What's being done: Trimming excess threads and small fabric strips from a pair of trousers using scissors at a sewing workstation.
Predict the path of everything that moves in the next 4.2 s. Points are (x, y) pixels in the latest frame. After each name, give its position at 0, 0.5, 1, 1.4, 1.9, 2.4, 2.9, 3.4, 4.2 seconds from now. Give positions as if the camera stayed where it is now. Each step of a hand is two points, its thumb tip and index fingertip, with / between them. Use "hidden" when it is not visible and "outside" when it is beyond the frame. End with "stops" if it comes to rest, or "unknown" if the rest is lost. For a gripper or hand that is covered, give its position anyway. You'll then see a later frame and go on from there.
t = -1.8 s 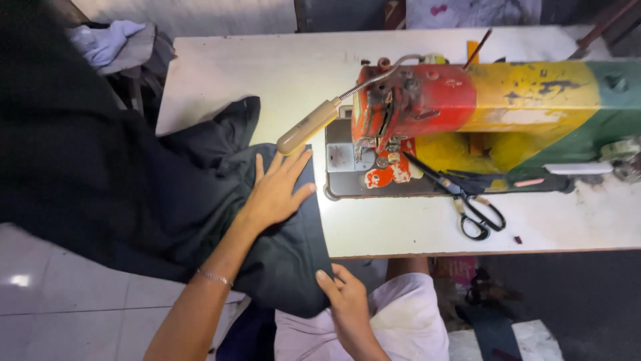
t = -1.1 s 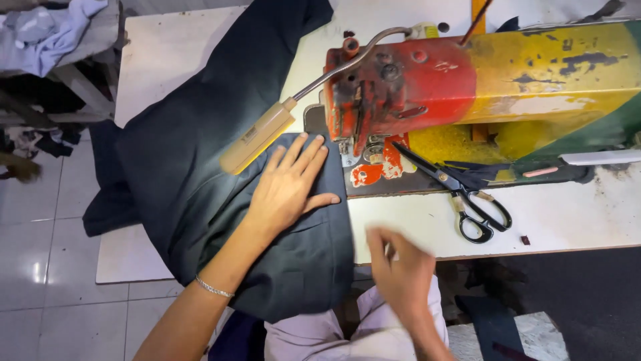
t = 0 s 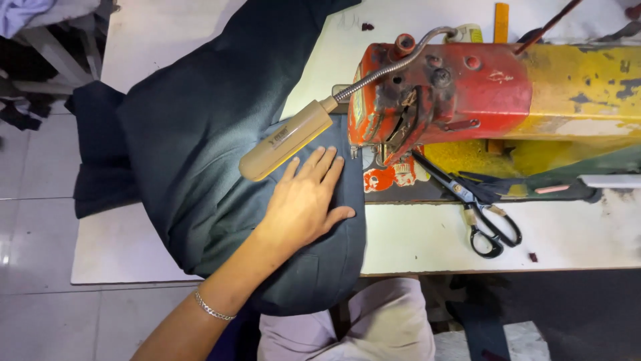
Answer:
left hand: (353, 211)/(341, 152) (355, 223)/(342, 168) (357, 232)/(331, 168) (360, 228)/(352, 176) (322, 215)/(322, 203) (327, 191)/(324, 183) (326, 173)/(324, 178) (324, 176)/(326, 174) (320, 173)/(323, 169)

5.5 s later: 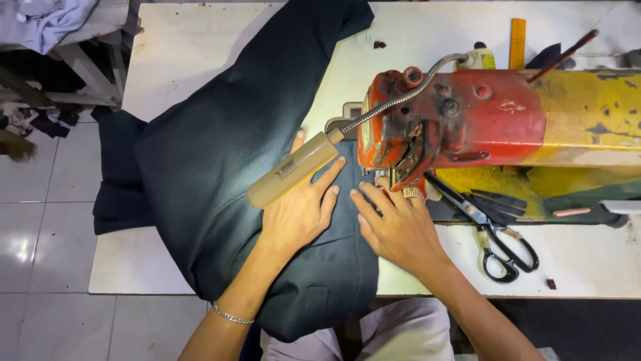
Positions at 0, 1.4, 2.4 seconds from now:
left hand: (337, 184)/(344, 157) (348, 166)/(353, 143) (351, 168)/(354, 145)
right hand: (364, 211)/(352, 192) (575, 216)/(637, 201) (572, 218)/(615, 215)

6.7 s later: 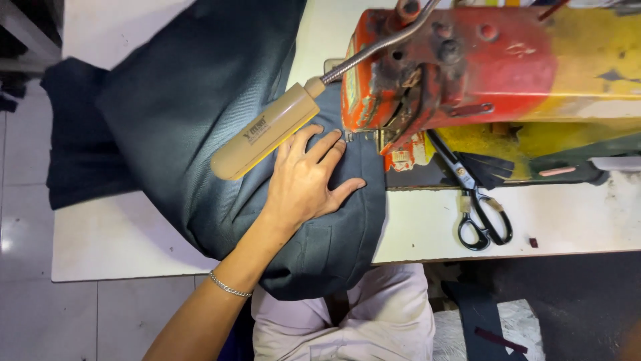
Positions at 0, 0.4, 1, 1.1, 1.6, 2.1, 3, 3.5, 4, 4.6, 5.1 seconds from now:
dark navy trousers: (215, 135) (224, 125) (222, 129) (221, 132) (219, 131) (219, 135) (223, 132) (232, 142) (175, 176) (183, 170) (178, 176)
black tailor scissors: (471, 191) (471, 191) (471, 191) (471, 191) (471, 191) (471, 191) (471, 191) (471, 191) (471, 191) (462, 190) (402, 248)
left hand: (361, 179)/(342, 144) (368, 181)/(343, 145) (369, 180)/(342, 146) (368, 178)/(342, 145) (368, 182)/(342, 149) (369, 186)/(342, 152) (367, 179)/(338, 135) (362, 176)/(337, 132) (308, 210)/(281, 170) (300, 163)/(304, 169) (297, 152)/(281, 158)

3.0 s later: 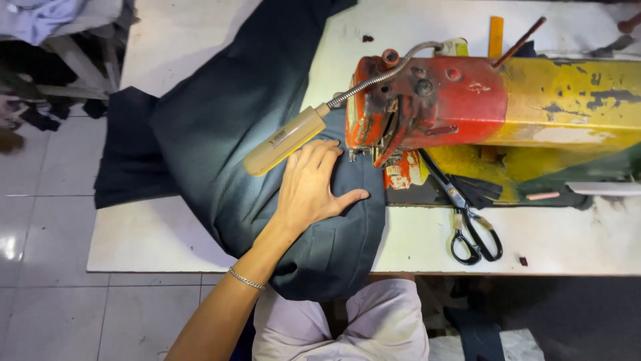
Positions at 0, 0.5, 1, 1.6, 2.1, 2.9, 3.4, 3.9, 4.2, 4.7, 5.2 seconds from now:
dark navy trousers: (245, 145) (252, 154) (202, 180) (207, 179) (205, 181) (206, 182) (211, 185) (221, 176) (217, 178) (207, 175) (198, 176)
black tailor scissors: (462, 208) (462, 208) (462, 208) (452, 206) (396, 254) (354, 237) (360, 252) (388, 271) (404, 273) (333, 276) (327, 267)
left hand: (365, 192)/(341, 153) (362, 190)/(341, 151) (313, 218)/(291, 181) (308, 179)/(311, 184) (306, 167)/(291, 170) (306, 168)/(296, 174) (281, 144)/(278, 135) (329, 247)/(323, 252) (348, 216)/(315, 209) (289, 219)/(275, 238) (286, 223)/(263, 239)

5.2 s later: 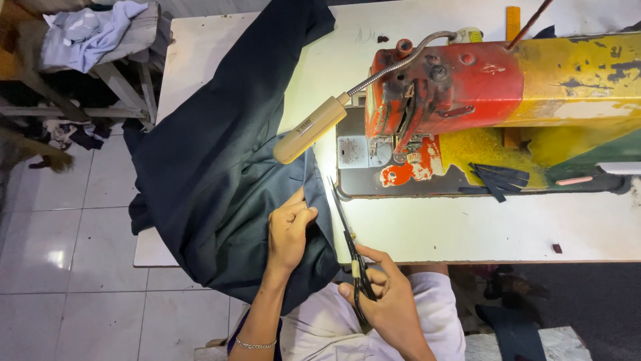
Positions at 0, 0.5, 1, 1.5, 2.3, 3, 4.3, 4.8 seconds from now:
dark navy trousers: (230, 170) (231, 169) (224, 173) (226, 172) (233, 172) (239, 177) (258, 154) (256, 163)
black tailor scissors: (353, 253) (351, 244) (352, 245) (352, 247) (407, 242) (475, 193) stops
dark fabric belt loop strip: hidden hidden hidden hidden hidden hidden (354, 157) (367, 165)
left hand: (312, 211)/(291, 226) (315, 185)/(305, 158) (307, 188)/(316, 179) (298, 177)/(299, 185) (318, 211)/(322, 219) (344, 227)/(337, 166) (368, 220)/(342, 212) (370, 212)/(351, 172)
right hand: (340, 286)/(351, 248) (344, 286)/(352, 247) (343, 286)/(352, 249) (344, 289)/(356, 247) (394, 275)/(407, 238) (373, 168)/(388, 154) (358, 155)/(362, 156) (380, 171)/(385, 178)

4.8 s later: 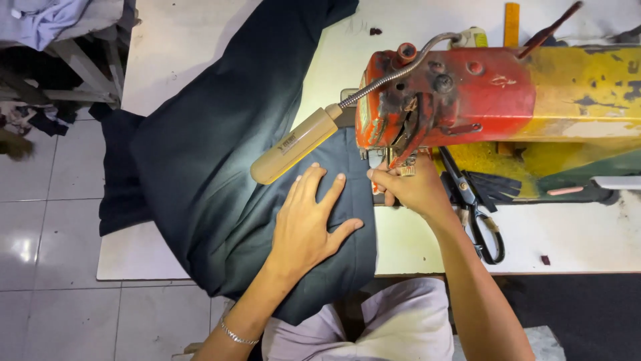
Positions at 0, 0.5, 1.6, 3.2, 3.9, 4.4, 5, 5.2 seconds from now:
dark navy trousers: (235, 165) (230, 178) (234, 173) (228, 184) (230, 173) (234, 167) (240, 171) (238, 175)
dark fabric belt loop strip: (359, 175) (352, 185) (348, 182) (351, 182) (354, 181) (361, 180) stops
left hand: (360, 222)/(341, 178) (356, 231)/(332, 180) (360, 226)/(333, 192) unknown

